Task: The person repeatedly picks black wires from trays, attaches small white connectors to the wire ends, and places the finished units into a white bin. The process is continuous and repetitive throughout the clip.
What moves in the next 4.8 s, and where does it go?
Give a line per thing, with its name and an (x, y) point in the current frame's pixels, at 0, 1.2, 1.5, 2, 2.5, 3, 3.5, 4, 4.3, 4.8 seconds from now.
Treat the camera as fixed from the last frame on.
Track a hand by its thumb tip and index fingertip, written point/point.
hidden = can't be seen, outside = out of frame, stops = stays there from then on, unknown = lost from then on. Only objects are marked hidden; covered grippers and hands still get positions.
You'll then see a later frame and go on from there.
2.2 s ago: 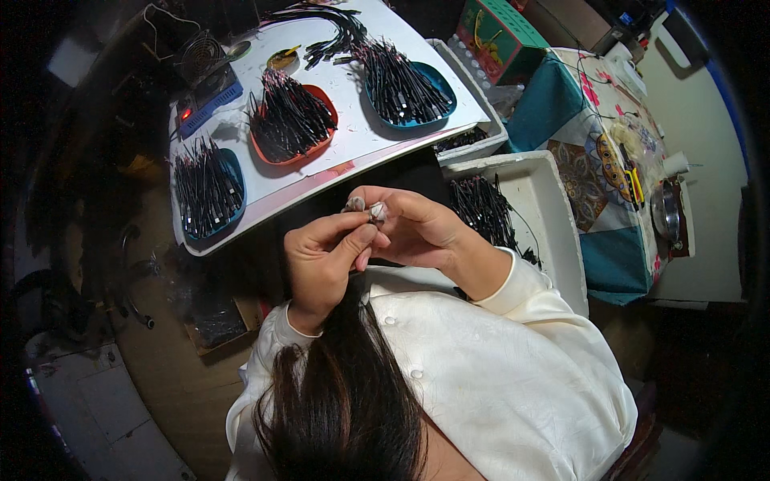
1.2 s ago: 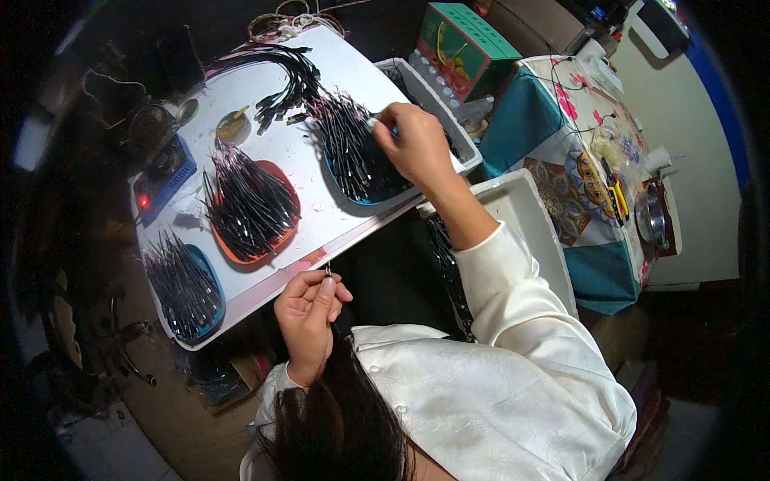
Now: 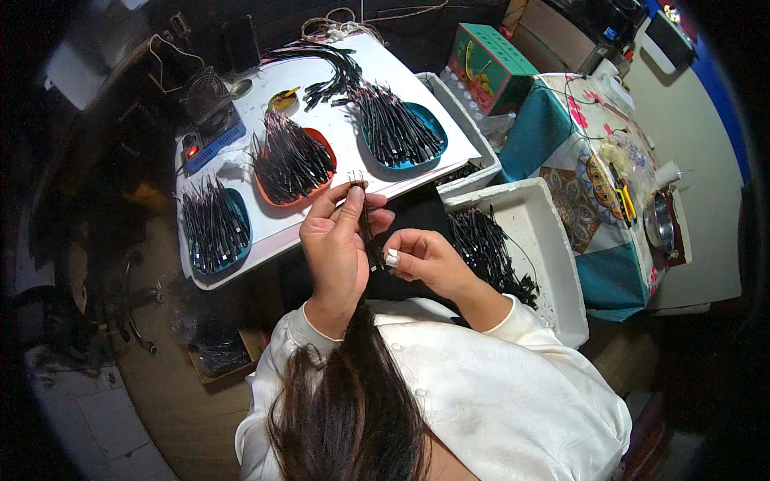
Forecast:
bundle of black cables: (365, 222) (379, 261) (383, 268) (385, 240) (373, 256) (335, 231) (317, 233) (303, 156) (306, 203) (349, 229)
long black USB cable: hidden hidden hidden hidden hidden hidden (345, 47) (327, 198) (311, 155) (369, 212)
left hand: (352, 191)/(359, 185) (378, 229)/(392, 232) (386, 236)/(399, 243) (383, 237)/(388, 228) (377, 230)/(388, 231) (335, 210)/(345, 208) (314, 211)/(325, 212) (278, 106)/(290, 104) (295, 166)/(309, 168) (356, 214)/(368, 206)
right hand: (389, 256)/(385, 259) (416, 219)/(408, 200) (413, 234)/(405, 219) (403, 231)/(403, 220) (393, 215)/(383, 216) (355, 80)/(362, 87) (351, 31)/(364, 36) (374, 278)/(379, 273) (384, 244)/(379, 236) (398, 176)/(395, 173)

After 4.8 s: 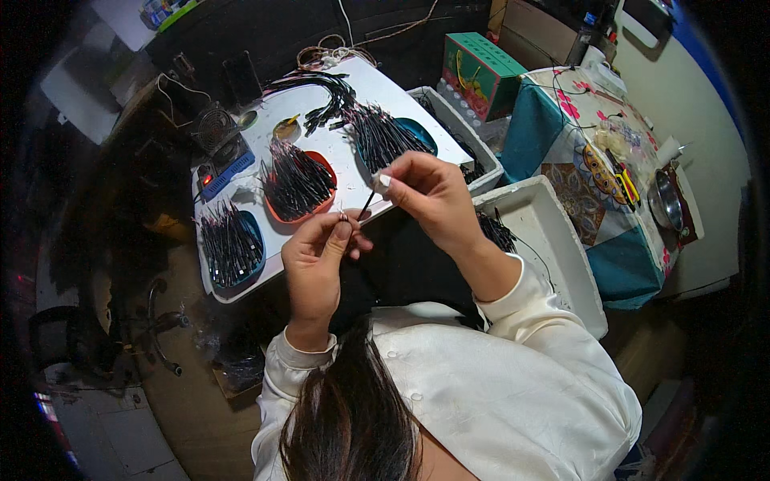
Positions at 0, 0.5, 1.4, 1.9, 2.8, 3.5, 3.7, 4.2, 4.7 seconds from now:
bundle of black cables: (343, 234) (360, 251) (375, 264) (376, 243) (379, 246) (376, 273) (375, 272) (379, 265) (369, 267)
long black USB cable: (359, 219) (369, 220) (389, 233) hidden hidden hidden hidden hidden hidden
left hand: (347, 221)/(358, 213) (357, 217)/(367, 210) (366, 226)/(381, 228) (377, 234)/(386, 227) (381, 243)/(387, 242) (379, 265)/(383, 274) (380, 265)/(385, 274) (371, 272)/(370, 261) (367, 267)/(368, 261)
right hand: (381, 184)/(379, 181) (400, 203)/(398, 190) (406, 216)/(400, 205) (392, 219)/(384, 216) (397, 218)/(401, 219) (412, 260)/(393, 237) (400, 262)/(386, 249) (396, 262)/(396, 255) (396, 268)/(390, 249)

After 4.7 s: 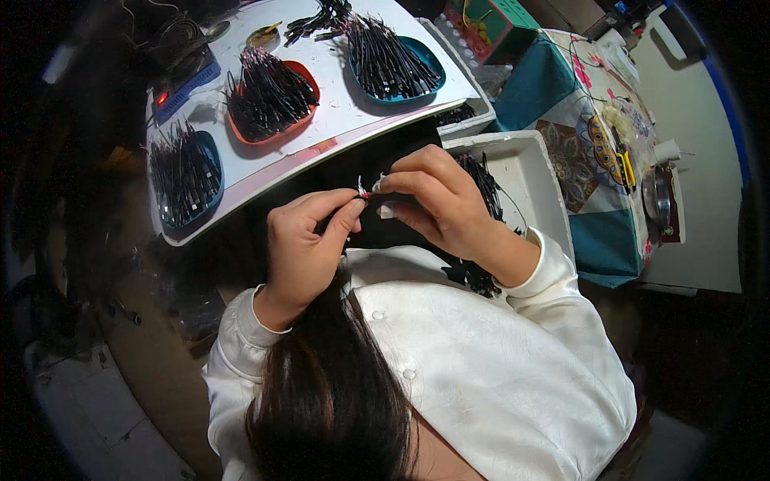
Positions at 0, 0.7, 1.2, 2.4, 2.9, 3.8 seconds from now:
bundle of black cables: (359, 204) (355, 246) (349, 253) (357, 250) (358, 258) (368, 249)
left hand: (355, 205)/(356, 197) (356, 233)/(363, 227) (348, 237)/(354, 228) (350, 241)/(361, 230) (363, 250)/(370, 241) (370, 252)/(377, 242)
right hand: (392, 208)/(391, 185) (389, 221)/(375, 198) (405, 191)/(401, 167) (379, 247)/(373, 222) (394, 232)/(384, 211) (391, 242)/(392, 228)

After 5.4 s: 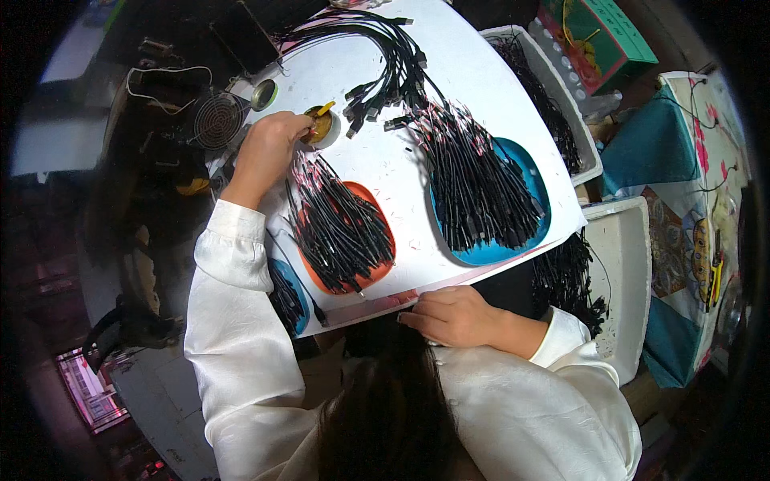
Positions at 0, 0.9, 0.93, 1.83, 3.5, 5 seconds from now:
bundle of black cables: (274, 228) (257, 221) (254, 222) (233, 233) outside hidden
left hand: (299, 131)/(308, 124) (281, 133)/(285, 126) (276, 134)/(278, 126) (224, 168)/(226, 159) unknown
right hand: (420, 325)/(406, 317) (424, 325)/(410, 318) (425, 325)/(411, 318) (424, 323)/(410, 315) (537, 452)/(561, 470) (338, 250)/(348, 239)

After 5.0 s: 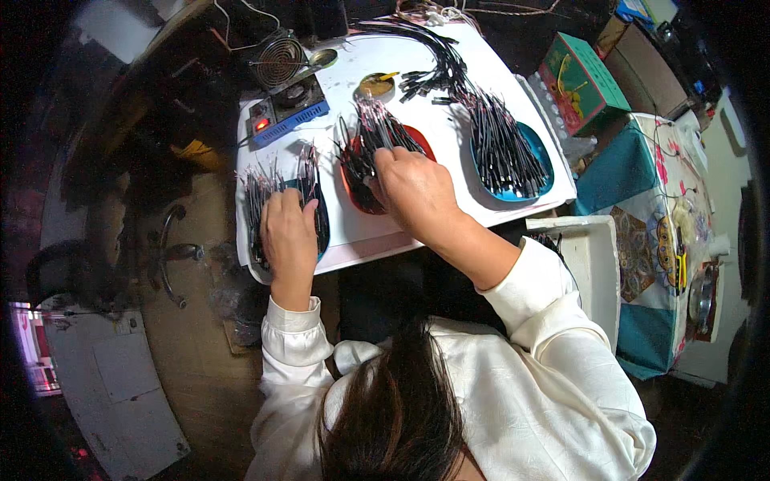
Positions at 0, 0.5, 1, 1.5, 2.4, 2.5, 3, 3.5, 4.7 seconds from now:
short black cable: hidden (271, 198) (227, 193) (402, 274) (465, 318) (470, 323) (470, 328) (465, 330) (459, 301)
short black cable: hidden (353, 142) (359, 131) (427, 264) hidden hidden hidden hidden hidden
left hand: (308, 202)/(296, 201) (282, 194)/(277, 198) (224, 186)/(229, 180) (389, 239)/(400, 231) (468, 310)/(480, 282) (468, 316)/(483, 287) (467, 324)/(485, 310) (465, 319)/(476, 299) (462, 297)/(469, 279)
right hand: (378, 182)/(392, 172) (360, 155)/(366, 153) (368, 147)/(370, 144) (448, 301)/(450, 286) (492, 302)/(497, 295) (499, 306)/(497, 299) (496, 313)/(487, 299) (501, 308)/(485, 298) (482, 279)/(469, 269)

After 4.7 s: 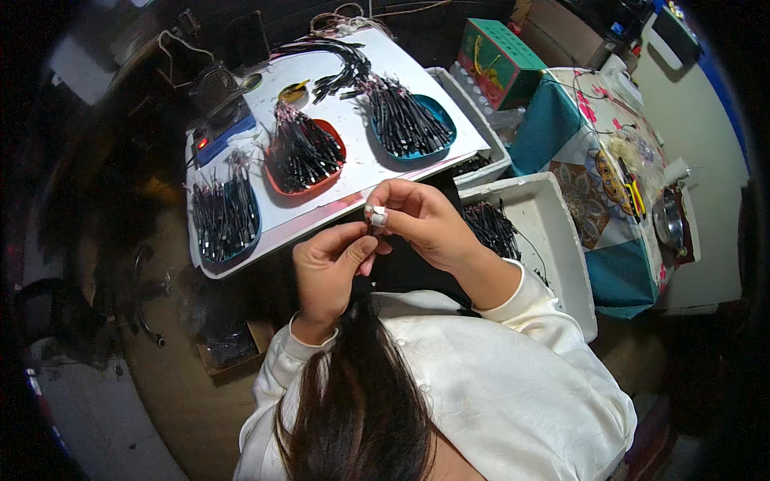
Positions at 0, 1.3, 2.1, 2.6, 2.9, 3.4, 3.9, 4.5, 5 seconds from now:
short black cable: (367, 243) (347, 241) (359, 228) (366, 237) (375, 244) (337, 235) (324, 232) (321, 164) (372, 262)
short black cable: hidden (413, 100) (370, 207) hidden hidden hidden hidden hidden hidden
long black USB cable: hidden hidden hidden hidden hidden (365, 64) (356, 30) (340, 198) (375, 217)
left hand: (370, 240)/(375, 224) (344, 215)/(350, 205) (356, 208)/(364, 195) (368, 219)/(376, 203) (385, 235)/(393, 234) (337, 214)/(348, 218) (314, 205)/(329, 210) (301, 109)/(320, 111) (366, 245)/(385, 257)
right hand: (378, 213)/(368, 211) (409, 96)/(414, 95) (387, 204)/(386, 191) (386, 201)/(380, 197) (384, 220)/(371, 209) (371, 78)/(377, 75) outside/(376, 6) (386, 284)/(391, 274) (400, 182)/(380, 178)

